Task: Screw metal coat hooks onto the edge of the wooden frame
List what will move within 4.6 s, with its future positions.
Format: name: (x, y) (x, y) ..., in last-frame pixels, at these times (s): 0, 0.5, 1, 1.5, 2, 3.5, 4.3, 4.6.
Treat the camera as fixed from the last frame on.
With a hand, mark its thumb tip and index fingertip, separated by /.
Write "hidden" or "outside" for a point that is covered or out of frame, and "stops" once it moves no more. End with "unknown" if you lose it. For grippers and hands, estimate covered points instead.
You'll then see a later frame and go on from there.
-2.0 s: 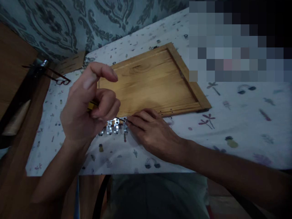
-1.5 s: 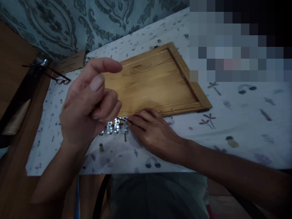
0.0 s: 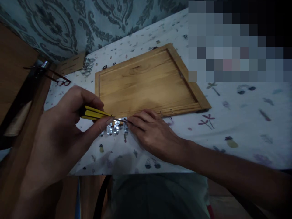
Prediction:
yellow and black screwdriver: (99, 114) (98, 112) (97, 111) (101, 112) (100, 107) (55, 104) (109, 129) (111, 128)
left hand: (110, 119)/(102, 107) (109, 118)/(105, 105) (108, 114)/(105, 103) (110, 117)/(108, 103) (110, 117)/(102, 91) (75, 104)/(65, 80) (120, 133)/(117, 121) (121, 133)/(117, 122)

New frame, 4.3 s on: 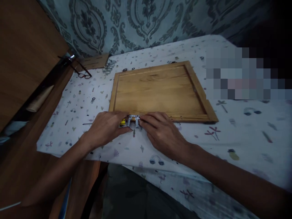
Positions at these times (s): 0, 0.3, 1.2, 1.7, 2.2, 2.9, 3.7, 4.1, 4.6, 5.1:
yellow and black screwdriver: (120, 123) (122, 122) (103, 93) (126, 85) (140, 92) (137, 95) (140, 101) (134, 101) (137, 104) (137, 105)
left hand: (130, 128)/(128, 118) (131, 129)/(128, 119) (92, 36)/(99, 73) unknown

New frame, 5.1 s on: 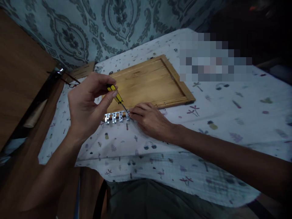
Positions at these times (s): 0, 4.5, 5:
yellow and black screwdriver: (117, 97) (116, 90) (116, 93)
left hand: (119, 93)/(117, 85) (117, 99)/(123, 73) (118, 98)/(122, 81)

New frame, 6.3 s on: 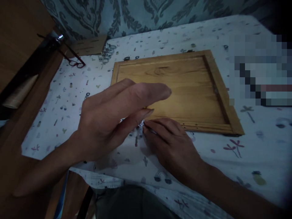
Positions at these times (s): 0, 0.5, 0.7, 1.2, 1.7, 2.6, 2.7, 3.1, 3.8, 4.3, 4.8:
yellow and black screwdriver: (127, 98) (110, 92) (124, 122) (132, 118) (135, 121) (97, 116) (91, 113) (88, 102) (105, 97) stops
left hand: (144, 108)/(163, 92) (135, 108)/(155, 82) (131, 124)/(134, 118) (132, 120)/(136, 121) (129, 117)/(131, 122) (121, 120)/(116, 120) (114, 116)/(111, 117) (98, 85)/(98, 85) (140, 144)/(135, 115) (146, 139)/(139, 122) (149, 137)/(139, 124)
right hand: (152, 135)/(143, 129) (151, 137)/(143, 129) (152, 137)/(142, 129) (152, 136)/(142, 128) (152, 136)/(141, 127) (153, 136)/(143, 129) (152, 137)/(143, 130) (154, 136)/(144, 129) (152, 136)/(142, 128) (152, 136)/(143, 129) (158, 136)/(144, 128)

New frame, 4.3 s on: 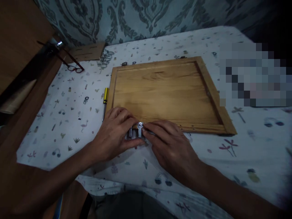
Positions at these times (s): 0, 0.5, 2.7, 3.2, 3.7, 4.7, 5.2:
yellow and black screwdriver: (105, 101) (105, 101) hidden hidden hidden (120, 110) (123, 112)
right hand: (151, 138)/(142, 132) (157, 138)/(143, 131) unknown

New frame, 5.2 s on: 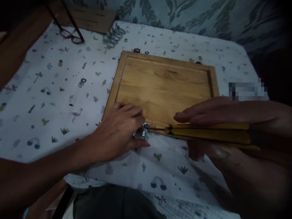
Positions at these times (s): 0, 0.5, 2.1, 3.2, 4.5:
yellow and black screwdriver: (203, 131) (219, 127) (211, 127) hidden hidden
right hand: (207, 144)/(196, 120) (188, 139)/(183, 123) (195, 134)/(200, 117) unknown

